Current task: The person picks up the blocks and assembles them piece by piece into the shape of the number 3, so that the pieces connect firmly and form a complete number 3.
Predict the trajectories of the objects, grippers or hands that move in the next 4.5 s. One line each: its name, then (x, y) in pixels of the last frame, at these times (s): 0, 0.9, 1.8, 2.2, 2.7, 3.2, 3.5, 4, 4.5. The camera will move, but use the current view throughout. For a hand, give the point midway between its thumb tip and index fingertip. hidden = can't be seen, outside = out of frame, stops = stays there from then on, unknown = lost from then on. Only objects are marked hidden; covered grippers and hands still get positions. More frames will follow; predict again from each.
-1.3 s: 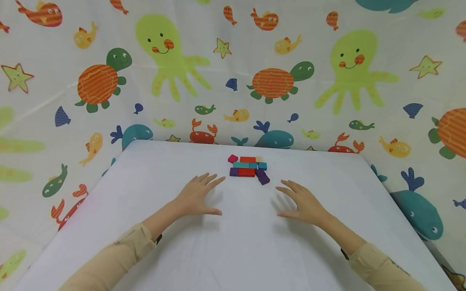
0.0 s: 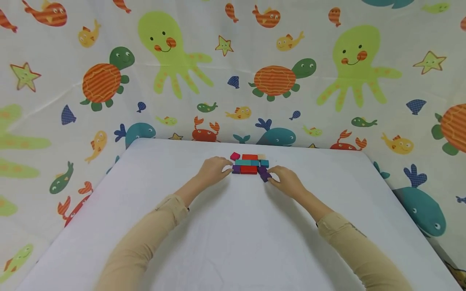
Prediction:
left hand: (228, 169) (233, 161) (236, 160) (236, 162) stops
right hand: (264, 177) (258, 164) (256, 161) stops

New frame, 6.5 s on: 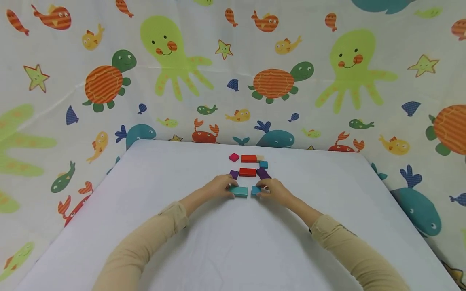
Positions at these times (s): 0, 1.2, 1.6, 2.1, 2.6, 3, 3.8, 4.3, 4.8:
small blue block: (256, 191) (251, 199) stops
right hand: (253, 192) (247, 200) (246, 200) (246, 200) (246, 200) (246, 200) (256, 184) (262, 175) (262, 164)

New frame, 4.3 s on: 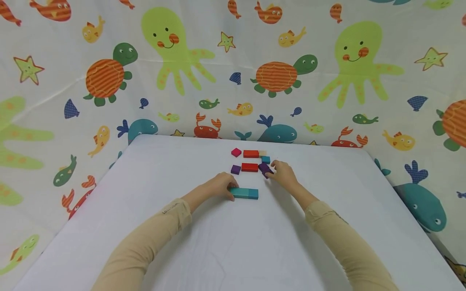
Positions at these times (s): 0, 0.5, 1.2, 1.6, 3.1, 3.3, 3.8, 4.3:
small blue block: (266, 159) (266, 159) (266, 158) (265, 157) (264, 175) (265, 178) (263, 183) (261, 185)
right hand: (265, 171) (264, 160) (262, 160) (263, 159) (263, 176) (264, 180) (261, 184) (260, 186)

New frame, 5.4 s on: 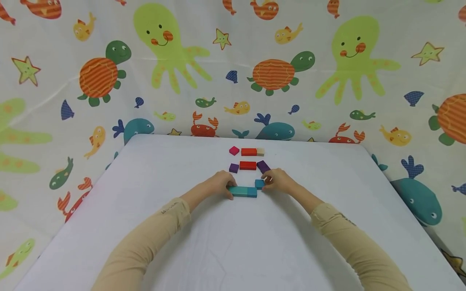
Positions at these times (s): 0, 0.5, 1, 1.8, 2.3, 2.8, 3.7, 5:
small purple block: (265, 170) (265, 170) (265, 170) (265, 170) (265, 170) (267, 171) (269, 174) (267, 186)
right hand: (258, 185) (258, 186) (261, 186) (262, 171) (262, 173) (263, 174) (267, 175) (265, 187)

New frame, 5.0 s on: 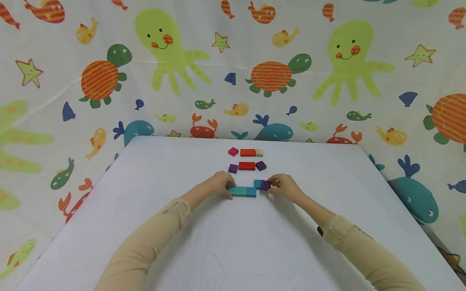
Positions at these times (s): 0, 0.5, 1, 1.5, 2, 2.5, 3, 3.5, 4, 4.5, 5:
small purple block: (266, 185) (263, 194) (262, 198) stops
right hand: (264, 186) (262, 195) (261, 200) (258, 202) (258, 202) (257, 202) (257, 201) (256, 197) (260, 180) (262, 168) (259, 164)

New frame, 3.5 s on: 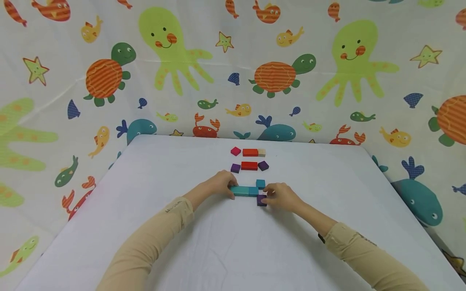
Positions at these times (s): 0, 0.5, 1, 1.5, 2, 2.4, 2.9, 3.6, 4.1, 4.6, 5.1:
small purple block: (264, 166) (264, 166) (264, 166) (264, 166) (263, 166) (264, 166) (266, 165) (268, 165) (267, 168) (269, 183) (268, 196)
right hand: (259, 198) (263, 180) (265, 168) (261, 165) (261, 165) (262, 166) (264, 166) (265, 167) (265, 170) (266, 186) (266, 199)

